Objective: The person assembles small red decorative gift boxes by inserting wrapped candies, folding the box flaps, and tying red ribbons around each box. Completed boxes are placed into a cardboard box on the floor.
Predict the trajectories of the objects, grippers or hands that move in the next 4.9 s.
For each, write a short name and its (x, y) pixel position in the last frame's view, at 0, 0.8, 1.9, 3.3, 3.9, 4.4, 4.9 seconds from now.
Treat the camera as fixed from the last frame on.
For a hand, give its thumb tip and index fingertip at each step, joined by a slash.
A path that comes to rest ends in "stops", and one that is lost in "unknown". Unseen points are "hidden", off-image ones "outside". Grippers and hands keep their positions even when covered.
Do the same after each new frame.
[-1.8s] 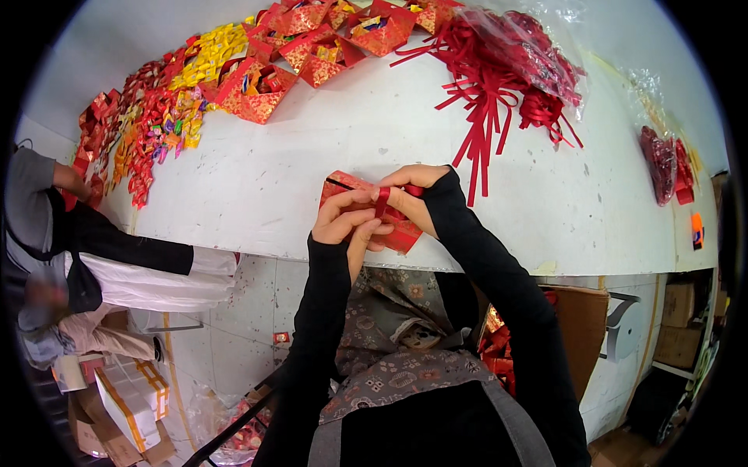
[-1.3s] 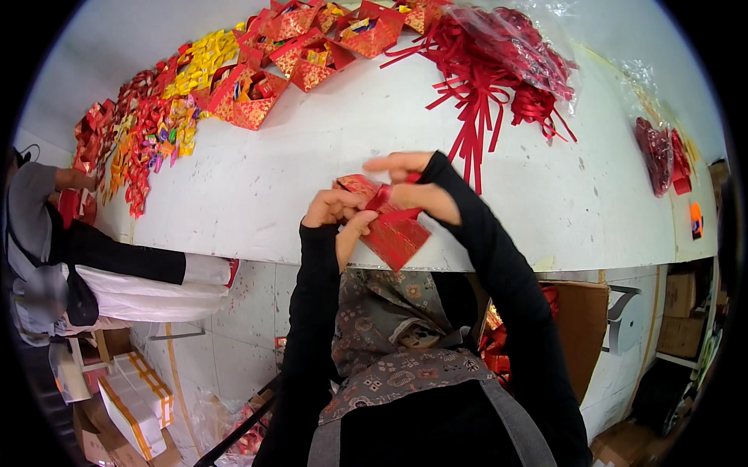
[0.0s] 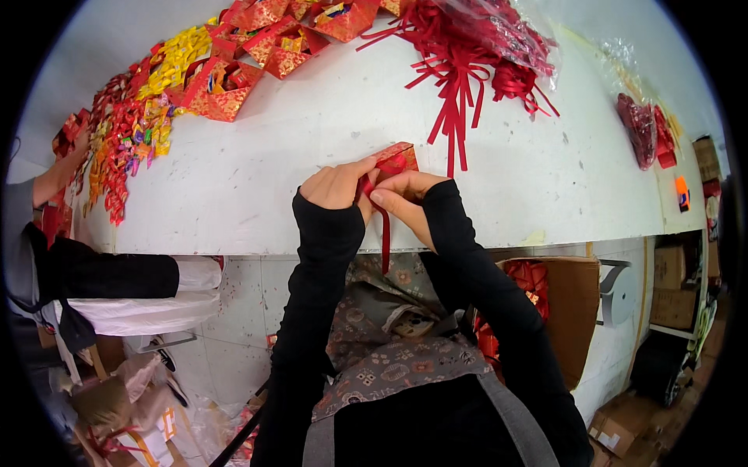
red and gold gift box: (388, 167) (375, 188) (381, 193) (390, 196) hidden hidden hidden
red ribbon: (379, 210) (386, 185) (377, 185) (404, 191) hidden hidden hidden
red and gold gift box: (220, 89) (220, 89) (220, 89) (220, 89) (247, 129) (319, 231) (334, 226)
left hand: (366, 177)/(370, 162) (364, 187)/(352, 172) (359, 182)/(361, 176) (361, 199)/(385, 188) (280, 179)/(267, 156) (274, 231)/(254, 192) (313, 218)/(310, 193)
right hand: (377, 199)/(377, 195) (380, 182)/(380, 170) (389, 178)/(386, 164) (413, 190)/(414, 178) (489, 254)/(468, 211) (396, 229)/(379, 217) (369, 249)/(353, 231)

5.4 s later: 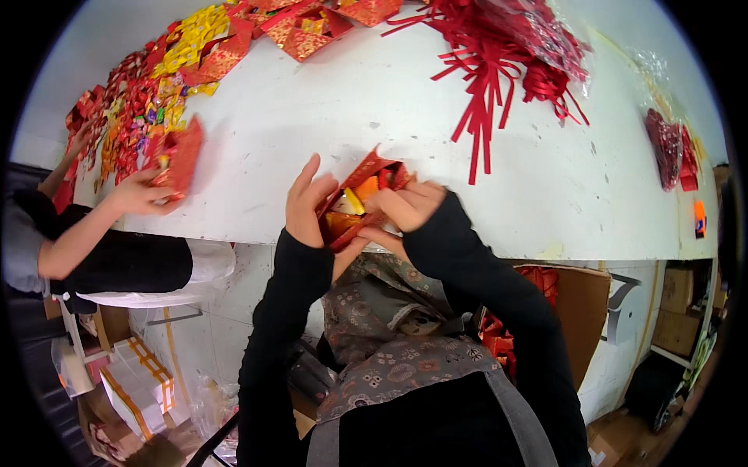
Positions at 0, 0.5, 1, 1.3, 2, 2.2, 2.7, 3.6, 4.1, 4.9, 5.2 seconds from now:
red and gold gift box: (360, 202) (382, 192) (381, 182) (385, 182) (382, 194) (385, 197) (388, 214) (371, 227) (368, 223) (363, 184) (365, 199)
red ribbon: hidden hidden (394, 201) (390, 194) (376, 195) (380, 194) (387, 200) (359, 127) (371, 192) (301, 167) (354, 204)
left hand: (364, 234)/(325, 168) (358, 219)/(356, 186) (366, 206)/(361, 177) (368, 210)/(361, 179) (363, 205)/(360, 182) (364, 193)/(367, 192) (191, 139)/(221, 122) (364, 158)/(369, 136) (351, 191)/(364, 170) (319, 195)/(331, 186) (351, 226)/(326, 210)
right hand: (369, 234)/(377, 210) (447, 134)/(441, 121) (407, 200)/(402, 195) (398, 197)/(392, 208) (389, 194)/(395, 212) (386, 195)/(394, 212) (534, 236)/(516, 222) (362, 180)/(362, 133) (368, 156)/(344, 143) (375, 180)/(353, 158) (378, 186)/(359, 171)

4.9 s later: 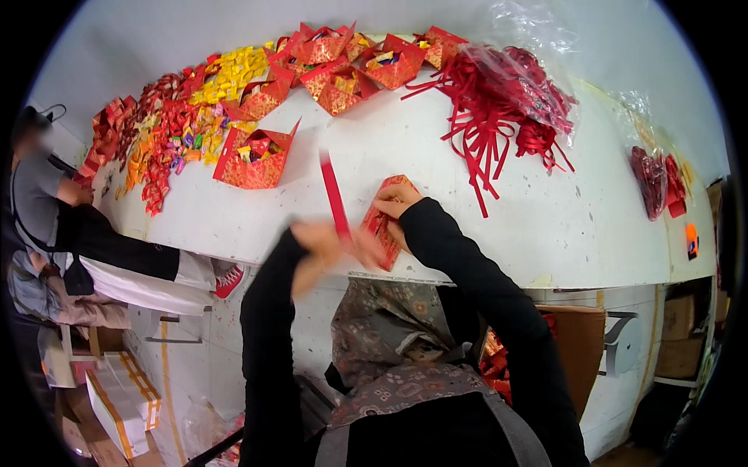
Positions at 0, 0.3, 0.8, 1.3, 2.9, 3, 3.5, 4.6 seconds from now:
red and gold gift box: (386, 222) (385, 235) (372, 228) (386, 236) (419, 223) (420, 222) (422, 232) (412, 235)
red ribbon: (337, 204) (374, 241) (369, 253) (383, 223) (418, 227) (418, 226) (428, 225) (415, 224)
left hand: (355, 224)/(361, 220) (372, 257)/(352, 243) (365, 256)/(372, 263) (382, 234)/(381, 227) (408, 223)/(411, 211) (408, 223)/(410, 212) (409, 222)/(411, 214) (401, 221)/(404, 209)
right hand: (393, 222)/(376, 202) (393, 229)/(378, 215) (378, 239)/(372, 219) (390, 216)/(391, 217) (422, 236)/(426, 236) (419, 234)/(421, 235) (430, 221)/(427, 200) (420, 228)/(423, 215)

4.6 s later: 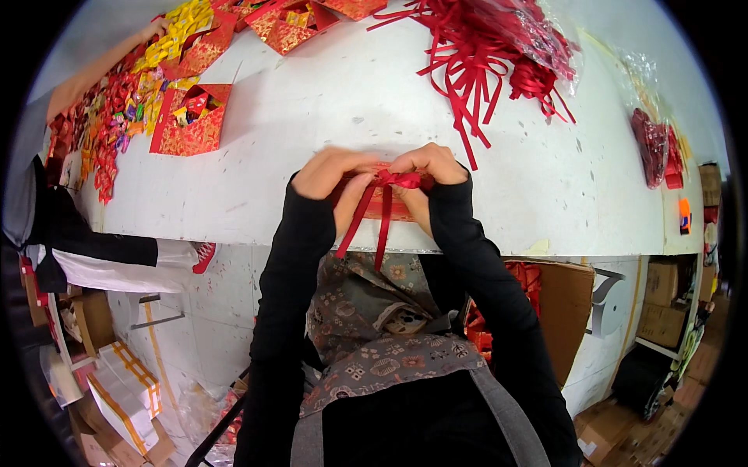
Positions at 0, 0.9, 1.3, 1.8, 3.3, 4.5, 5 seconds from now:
red and gold gift box: (383, 195) (385, 195) (389, 197) (403, 197) hidden hidden hidden
red ribbon: (387, 181) (384, 184) (389, 186) (413, 188) hidden hidden hidden
red and gold gift box: (191, 119) (191, 119) (191, 119) (191, 119) (364, 153) (393, 154) (393, 148)
left hand: (369, 178)/(371, 163) (336, 186)/(336, 191) (341, 187)/(340, 197) (385, 191)/(389, 179) (346, 160)/(341, 132) (382, 171)/(376, 134) (387, 181)/(372, 140)
right hand: (394, 184)/(397, 168) (430, 175)/(435, 174) (441, 176)/(440, 176) (438, 177)/(439, 170) (423, 143)/(425, 130) (416, 164)/(415, 168) (397, 161)/(408, 177)

